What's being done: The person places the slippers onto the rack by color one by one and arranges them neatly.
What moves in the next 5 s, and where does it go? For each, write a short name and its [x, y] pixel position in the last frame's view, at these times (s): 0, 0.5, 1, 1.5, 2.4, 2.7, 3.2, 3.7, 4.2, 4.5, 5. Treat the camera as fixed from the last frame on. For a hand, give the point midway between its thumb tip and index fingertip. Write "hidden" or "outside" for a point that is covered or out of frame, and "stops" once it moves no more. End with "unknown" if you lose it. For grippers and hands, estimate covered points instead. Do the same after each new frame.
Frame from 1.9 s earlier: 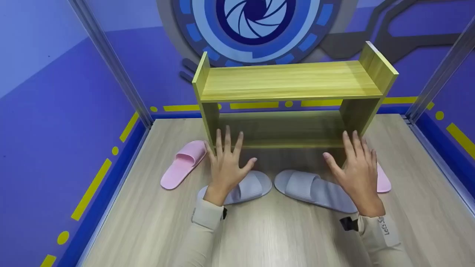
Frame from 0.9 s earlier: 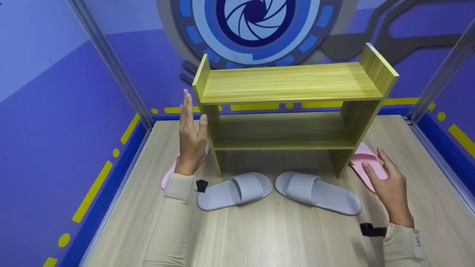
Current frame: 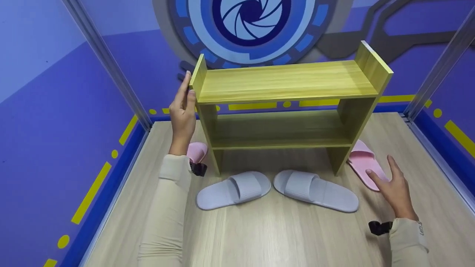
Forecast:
pink slipper: [367, 165] [367, 165] [367, 165] [367, 165] [365, 161] [366, 161] [369, 162] [373, 164] [377, 166] [382, 168] [387, 170]
right hand: [382, 165] [382, 167] [380, 169] [377, 171] [373, 176] [373, 177] [379, 179] [388, 180] [396, 182] [405, 184] [416, 185]

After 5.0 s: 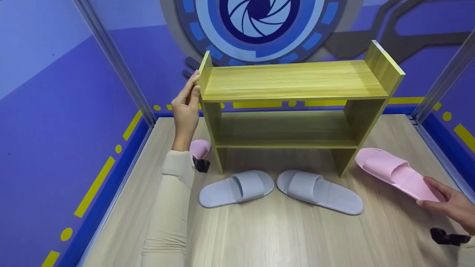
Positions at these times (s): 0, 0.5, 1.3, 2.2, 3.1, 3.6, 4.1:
pink slipper: [396, 174] [402, 175] [406, 177] [392, 165] [366, 148] [352, 140] [343, 129]
right hand: [422, 189] [430, 188] [433, 187] [420, 177] [395, 159] [384, 153] [378, 144]

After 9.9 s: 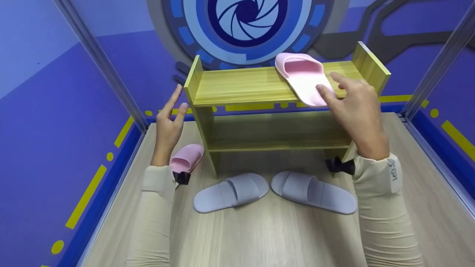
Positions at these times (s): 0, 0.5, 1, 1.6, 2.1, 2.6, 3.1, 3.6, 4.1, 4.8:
pink slipper: [183, 164] [183, 164] [183, 164] [183, 164] [183, 159] [181, 163] [179, 164] [176, 166] [172, 169] [164, 177]
left hand: [187, 99] [183, 129] [179, 155] [175, 174] [175, 179] [175, 180] [176, 183] [170, 185] [165, 185] [158, 185]
right hand: [324, 83] [368, 71] [382, 73] [384, 76] stops

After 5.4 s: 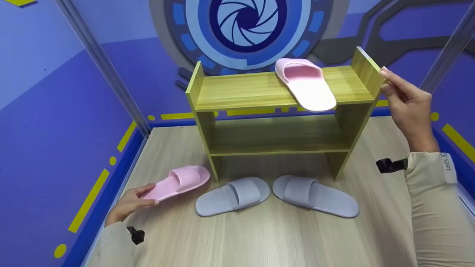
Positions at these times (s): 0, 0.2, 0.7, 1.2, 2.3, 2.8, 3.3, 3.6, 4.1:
pink slipper: [175, 184] [178, 187] [185, 188] [195, 185] [215, 169] [228, 160] [238, 153] [240, 146] [242, 137]
left hand: [161, 194] [163, 196] [168, 197] [177, 191] [196, 177] [205, 170] [214, 164] [216, 159] [218, 152]

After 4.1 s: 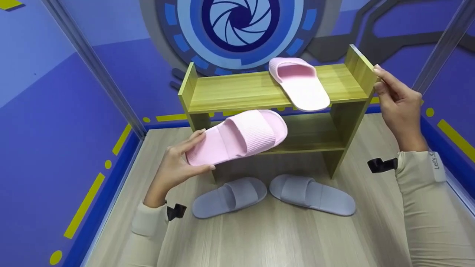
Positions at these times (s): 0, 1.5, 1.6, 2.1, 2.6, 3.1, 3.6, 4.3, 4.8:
pink slipper: [237, 138] [231, 90] [230, 90] [231, 92] [231, 93] [232, 95] [236, 94] [243, 89] [250, 86]
left hand: [212, 154] [212, 114] [213, 112] [216, 110] [217, 109] [216, 113] [221, 114] [236, 110] [244, 109]

